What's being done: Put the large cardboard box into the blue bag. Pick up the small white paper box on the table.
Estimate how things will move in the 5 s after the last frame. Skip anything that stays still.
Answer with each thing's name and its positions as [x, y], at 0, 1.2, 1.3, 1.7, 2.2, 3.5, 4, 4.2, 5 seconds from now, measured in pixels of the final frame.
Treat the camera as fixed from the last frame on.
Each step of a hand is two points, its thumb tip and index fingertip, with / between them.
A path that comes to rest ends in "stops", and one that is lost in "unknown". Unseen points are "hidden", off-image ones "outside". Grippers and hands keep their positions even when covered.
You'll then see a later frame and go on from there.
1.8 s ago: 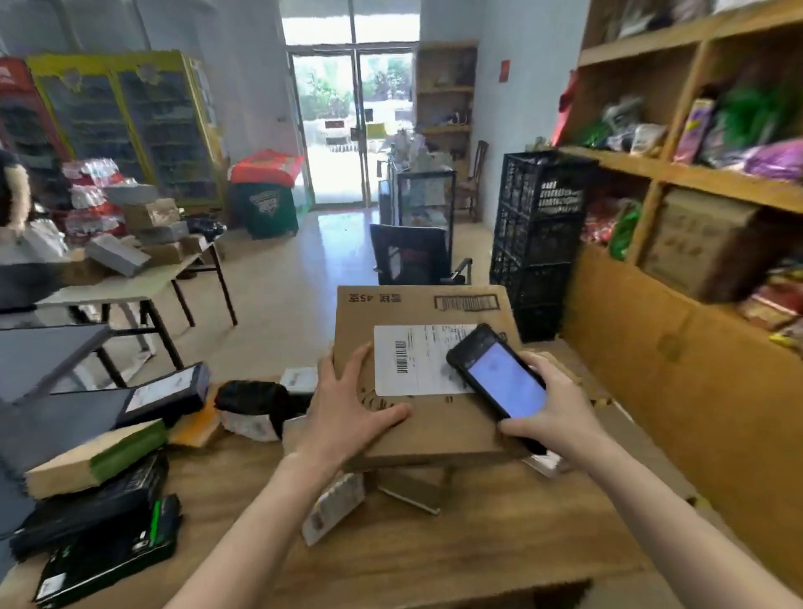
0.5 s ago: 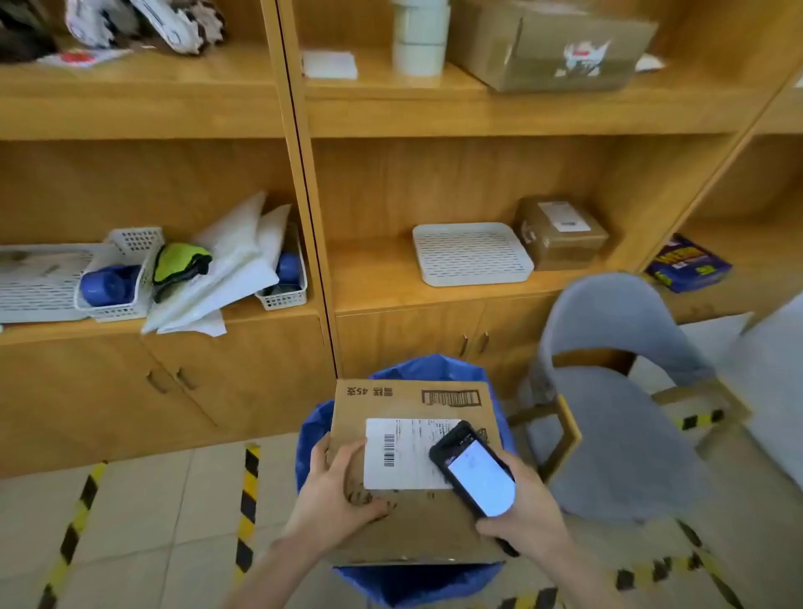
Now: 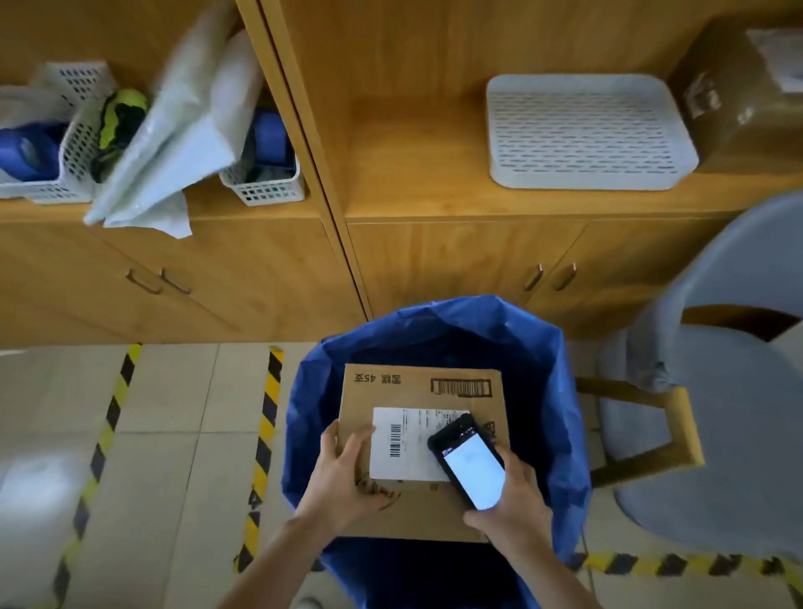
black handheld phone scanner: [473, 468] [397, 506] [362, 522] outside outside outside outside outside hidden
large flat cardboard box: [420, 450] [375, 528] stops
left hand: [397, 498]/[376, 422] [322, 534]/[308, 464] [278, 556]/[266, 485] outside unknown
right hand: [463, 512]/[497, 442] [398, 567]/[417, 470] [360, 590]/[381, 483] outside outside outside outside outside unknown

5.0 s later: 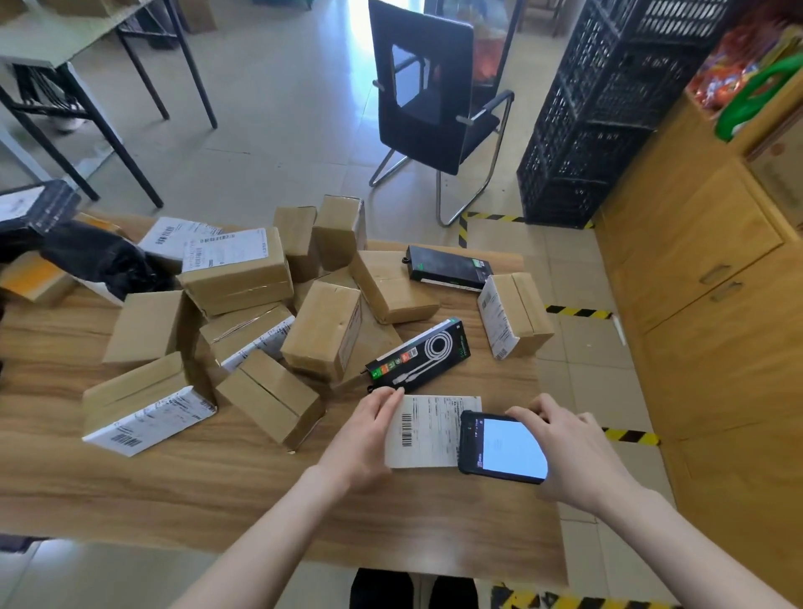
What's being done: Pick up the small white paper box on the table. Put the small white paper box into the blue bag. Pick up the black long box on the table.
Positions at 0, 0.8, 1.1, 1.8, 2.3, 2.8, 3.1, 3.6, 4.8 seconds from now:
black handheld phone scanner: [507, 448] outside outside outside outside outside outside outside [521, 450]
small flat white box: [430, 431] [583, 536] outside outside outside outside hidden hidden hidden
long black cable box: [419, 357] [419, 357] [419, 357] [419, 357] [419, 357] [419, 357] [419, 357] [419, 357] [434, 374]
left hand: [403, 462]/[398, 381] outside/[624, 553] outside outside outside outside outside outside [400, 396]/[412, 370]
right hand: [529, 481]/[506, 403] outside outside outside outside outside outside outside [519, 492]/[530, 428]

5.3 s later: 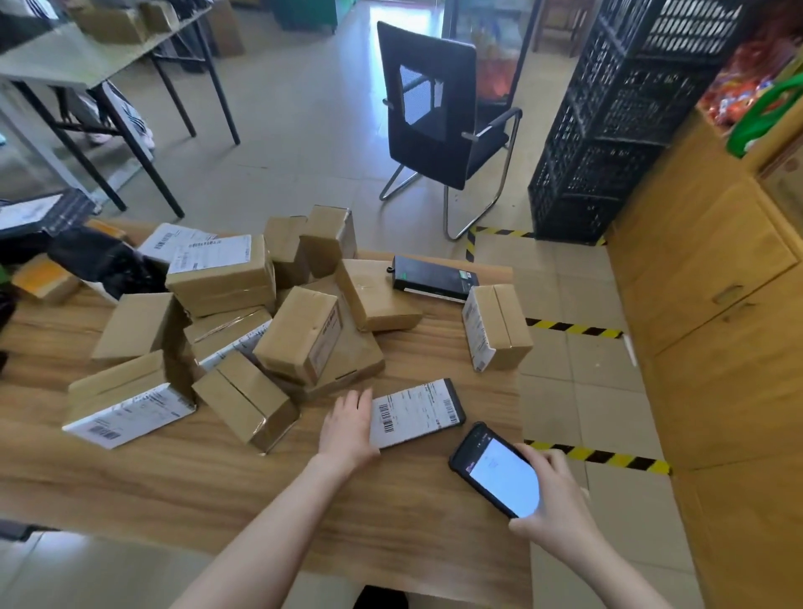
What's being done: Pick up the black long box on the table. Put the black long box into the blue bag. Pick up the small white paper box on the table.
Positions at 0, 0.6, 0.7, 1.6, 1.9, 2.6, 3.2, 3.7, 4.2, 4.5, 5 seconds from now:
black handheld phone scanner: [501, 473] [482, 455] [484, 456] outside outside outside outside outside hidden hidden hidden
long black cable box: [412, 413] [408, 434] [409, 433] outside outside outside outside outside outside hidden hidden
left hand: [379, 446]/[368, 386] [370, 450]/[381, 390] [372, 448]/[384, 389] outside outside outside outside outside unknown
right hand: [503, 525]/[512, 442] [507, 488]/[487, 414] [508, 492]/[490, 415] outside outside outside outside outside unknown

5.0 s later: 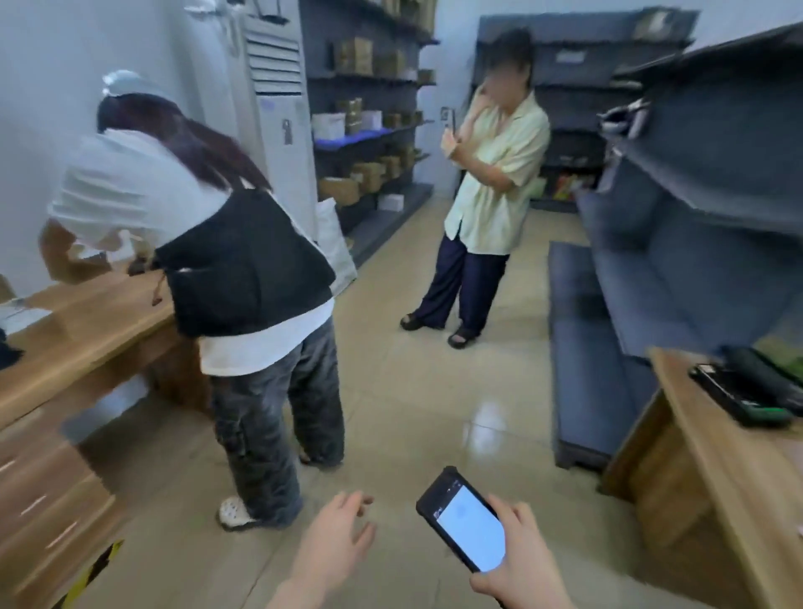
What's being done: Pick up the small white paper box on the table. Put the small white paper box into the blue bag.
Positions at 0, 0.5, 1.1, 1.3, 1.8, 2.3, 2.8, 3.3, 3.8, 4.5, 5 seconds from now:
black handheld phone scanner: [468, 526] [730, 589] outside outside outside outside outside outside outside hidden hidden
left hand: [375, 518]/[374, 493] [584, 509]/[599, 490] [793, 553]/[800, 539] outside outside outside [801, 513]/outside [796, 481]/outside outside outside unknown
right hand: [471, 576]/[475, 496] [718, 586]/[760, 557] outside outside outside outside outside outside outside unknown

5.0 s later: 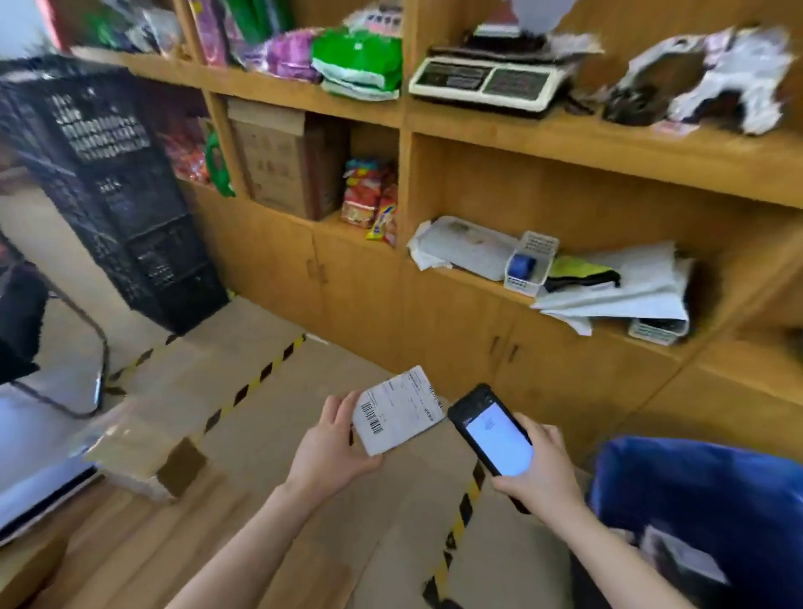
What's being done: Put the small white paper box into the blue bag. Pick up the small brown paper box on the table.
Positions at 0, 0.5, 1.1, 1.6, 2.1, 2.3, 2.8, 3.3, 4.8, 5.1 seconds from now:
black handheld phone scanner: [496, 438] [674, 511] [778, 581] [729, 591] [720, 572] [699, 539] [551, 444] [294, 438] outside outside
small box with white label face: [397, 409] [547, 449] [640, 529] [636, 547] [652, 537] stops
left hand: [386, 455]/[359, 387] [555, 463]/[547, 405] [686, 526]/[663, 481] [679, 555]/[659, 506] [674, 536]/[664, 508] [653, 500]/[645, 476] [499, 444]/[488, 418] [193, 534]/[164, 503] outside outside
right hand: [493, 483]/[511, 416] [654, 543]/[693, 504] [759, 595]/[796, 586] [712, 596]/[748, 602] [708, 585]/[741, 578] [690, 557]/[718, 541] [549, 475]/[560, 433] [306, 474]/[298, 418] outside outside

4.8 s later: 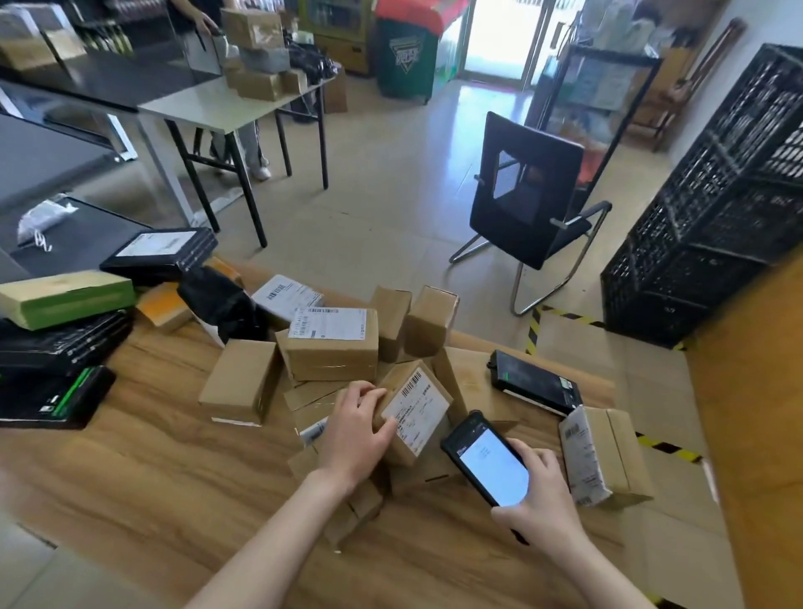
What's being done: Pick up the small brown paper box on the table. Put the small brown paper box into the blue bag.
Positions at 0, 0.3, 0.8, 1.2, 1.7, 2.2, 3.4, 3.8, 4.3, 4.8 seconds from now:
black handheld phone scanner: [491, 466] [491, 462] [503, 457] [502, 465] [499, 477] [558, 532] hidden hidden hidden outside
small brown cardboard box: [406, 409] [414, 410] [418, 405] [421, 403] [421, 400] [462, 433] hidden hidden hidden hidden
left hand: [395, 414]/[382, 385] [439, 457]/[400, 392] [419, 458]/[404, 391] [413, 456]/[408, 388] [411, 452]/[413, 387] [455, 486]/[448, 402] unknown
right hand: [485, 512]/[508, 437] [488, 508]/[511, 432] [501, 503]/[522, 427] [498, 505]/[519, 427] [489, 517]/[521, 447] [540, 577]/[585, 502] unknown

